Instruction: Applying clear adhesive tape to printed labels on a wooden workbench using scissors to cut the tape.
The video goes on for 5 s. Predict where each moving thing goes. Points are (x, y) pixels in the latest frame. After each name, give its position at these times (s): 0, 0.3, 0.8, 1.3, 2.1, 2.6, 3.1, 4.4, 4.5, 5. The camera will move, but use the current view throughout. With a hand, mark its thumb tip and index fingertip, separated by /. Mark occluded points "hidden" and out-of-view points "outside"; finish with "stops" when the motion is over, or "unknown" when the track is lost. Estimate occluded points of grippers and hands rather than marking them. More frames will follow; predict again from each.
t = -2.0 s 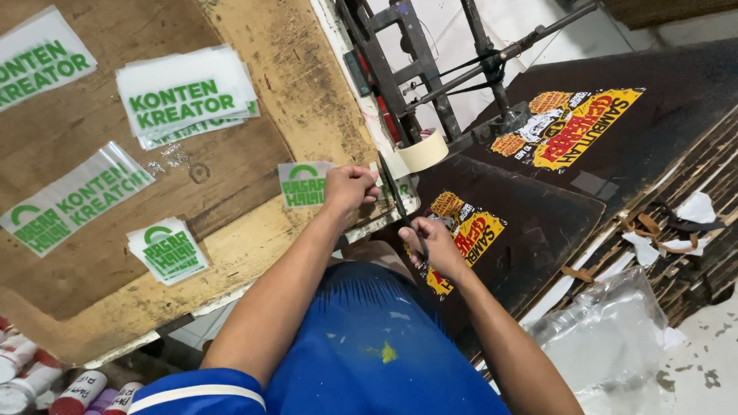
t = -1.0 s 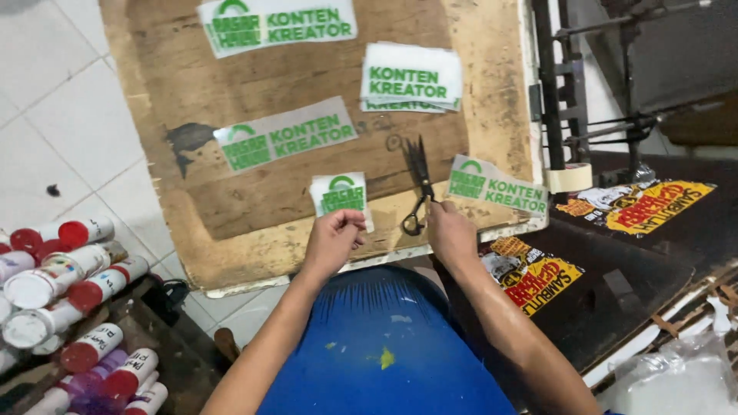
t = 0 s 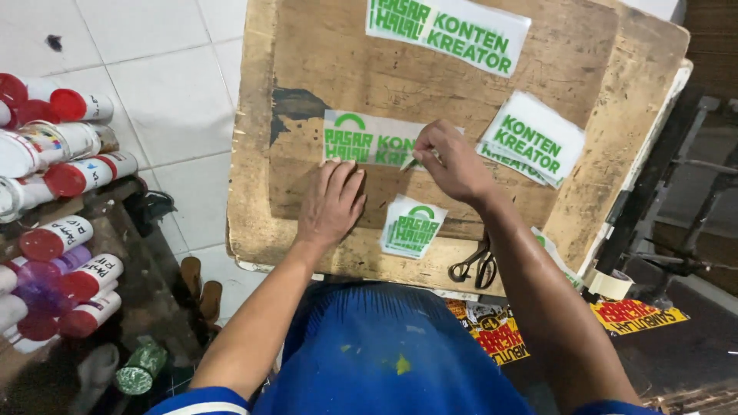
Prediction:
small strip of masking tape: (408, 163) (409, 165) hidden hidden hidden hidden hidden (375, 139) stops
right hand: (417, 154)/(419, 149) (417, 158)/(421, 155) (395, 195)/(400, 185) (396, 195)/(401, 184) (395, 196)/(399, 183) (393, 194)/(398, 184) (391, 189)/(400, 185) (370, 139)/(384, 137) (369, 142)/(382, 134) (368, 142)/(390, 100)

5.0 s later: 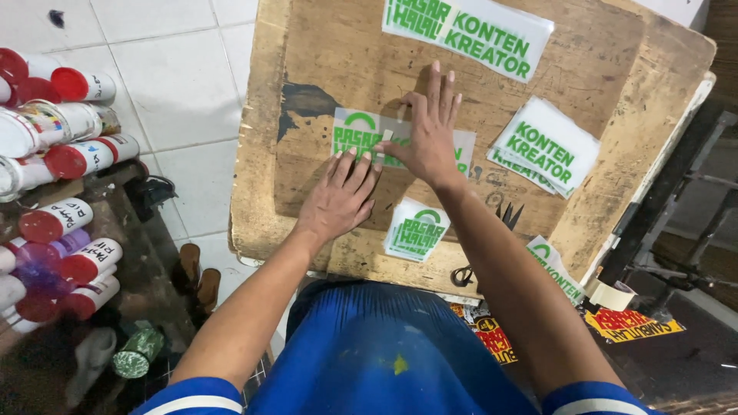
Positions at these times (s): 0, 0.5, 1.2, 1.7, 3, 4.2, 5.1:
long Pasar Halal Konten Kreator label: (402, 142) (402, 142) (409, 148) (432, 36) (467, 30) stops
small Pasar Halal logo label: (417, 232) (417, 232) (417, 232) (417, 232) (423, 237) (396, 157) (387, 154)
Konten Kreator text label: (547, 143) (547, 143) (547, 143) (547, 143) (547, 143) (546, 147) (463, 160)
small strip of masking tape: (385, 139) (385, 141) (384, 146) (413, 42) (446, 26) stops
left hand: (374, 202)/(378, 165) (373, 203)/(378, 164) (356, 159)/(345, 118) (351, 172)/(319, 128) (421, 231)/(424, 207) (388, 138)/(390, 127) (379, 194)/(387, 163)
right hand: (377, 144)/(403, 102) (372, 159)/(401, 101) (436, 173)/(457, 137) (482, 71)/(498, 41) (501, 257)/(508, 246) (533, 160)/(541, 142) (443, 184)/(474, 148)

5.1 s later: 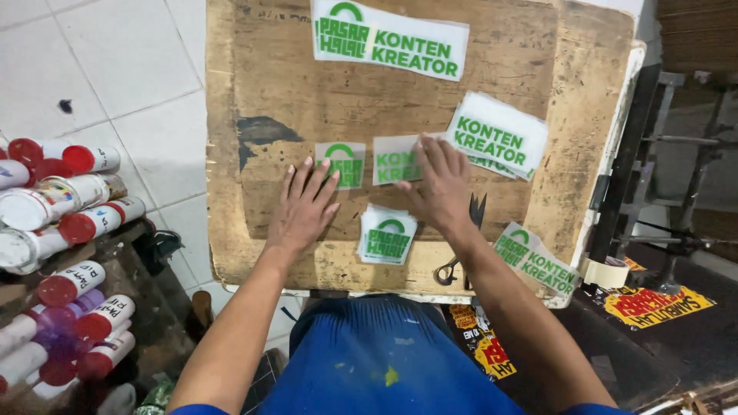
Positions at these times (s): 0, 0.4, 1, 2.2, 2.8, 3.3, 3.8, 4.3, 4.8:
small Pasar Halal logo label: (340, 166) (331, 165) stops
Konten Kreator text label: (413, 159) (404, 161) (394, 164) stops
left hand: (338, 204)/(339, 173) (338, 209)/(336, 176) (334, 211)/(331, 177) (338, 219)/(340, 185) stops
right hand: (394, 184)/(416, 146) (373, 206)/(385, 166) (360, 209)/(373, 168) (366, 215)/(374, 177) stops

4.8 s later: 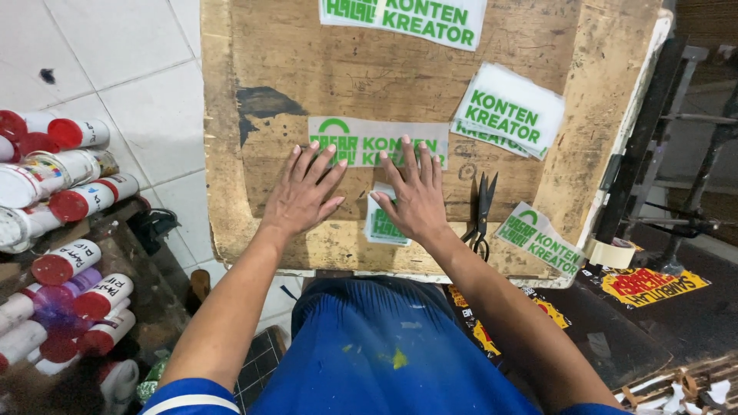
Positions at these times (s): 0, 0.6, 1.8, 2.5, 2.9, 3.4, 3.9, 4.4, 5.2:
black scissors: (480, 221) (480, 221) (480, 221) (480, 221) (480, 221) (487, 220) (629, 316) (611, 320) (619, 295)
left hand: (344, 198)/(347, 162) (344, 198)/(347, 162) (344, 198)/(347, 162) (343, 198)/(345, 161) (387, 217)/(387, 190) (528, 253)/(530, 240) (622, 263)/(601, 256) (608, 260)/(598, 253) (609, 257)/(602, 256)
right hand: (373, 193)/(383, 153) (372, 193)/(382, 153) (373, 193)/(382, 153) (375, 186)/(384, 155) (505, 249)/(509, 237) (482, 257)/(491, 250) (612, 342)/(607, 342) (609, 349)/(596, 352) (626, 308)/(611, 321)

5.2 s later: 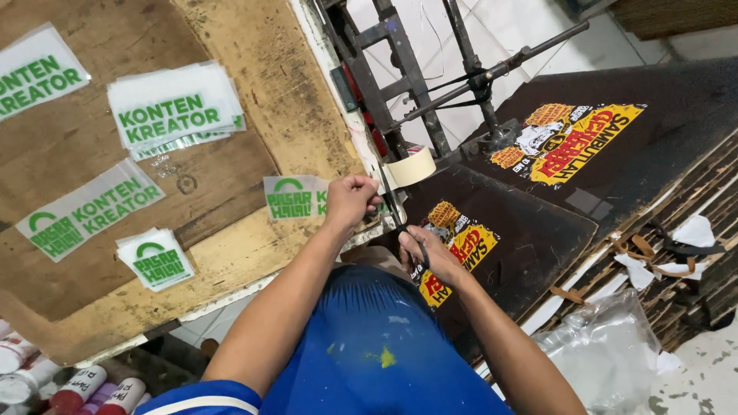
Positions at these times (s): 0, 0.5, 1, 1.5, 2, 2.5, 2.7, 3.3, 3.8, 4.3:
black scissors: (398, 219) (390, 220) (388, 221) (389, 222) (325, 242) (217, 235) stops
small strip of masking tape: hidden hidden hidden (372, 186) (287, 227) (127, 298) (59, 312) (61, 247) hidden hidden
left hand: (376, 183)/(375, 183) (371, 186)/(371, 186) (369, 186)/(370, 185) (370, 187)/(370, 188) (286, 228)/(286, 225) (119, 306)/(126, 294) (57, 323)/(69, 312) (18, 287)/(1, 270) (67, 275)/(32, 253) (70, 275)/(40, 252)
right hand: (394, 234)/(400, 252) (388, 236)/(396, 253) (387, 234)/(389, 254) (386, 239)/(398, 253) (319, 277)/(342, 257) (204, 277)/(204, 262) (58, 314)/(54, 300) (63, 248)/(63, 248) (48, 257)/(69, 243) (72, 254)/(88, 241)

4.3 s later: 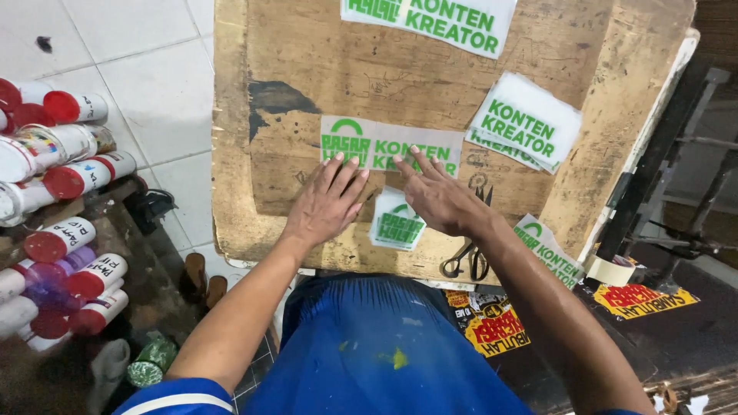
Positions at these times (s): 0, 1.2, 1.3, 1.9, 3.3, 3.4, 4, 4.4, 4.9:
right hand: (408, 198)/(414, 191) (410, 196)/(409, 181) (411, 196)/(407, 177) (415, 196)/(415, 181) (415, 194)/(417, 185) (416, 195)/(419, 185) (412, 194)/(415, 184) (410, 197)/(412, 186) (399, 180)/(408, 172)

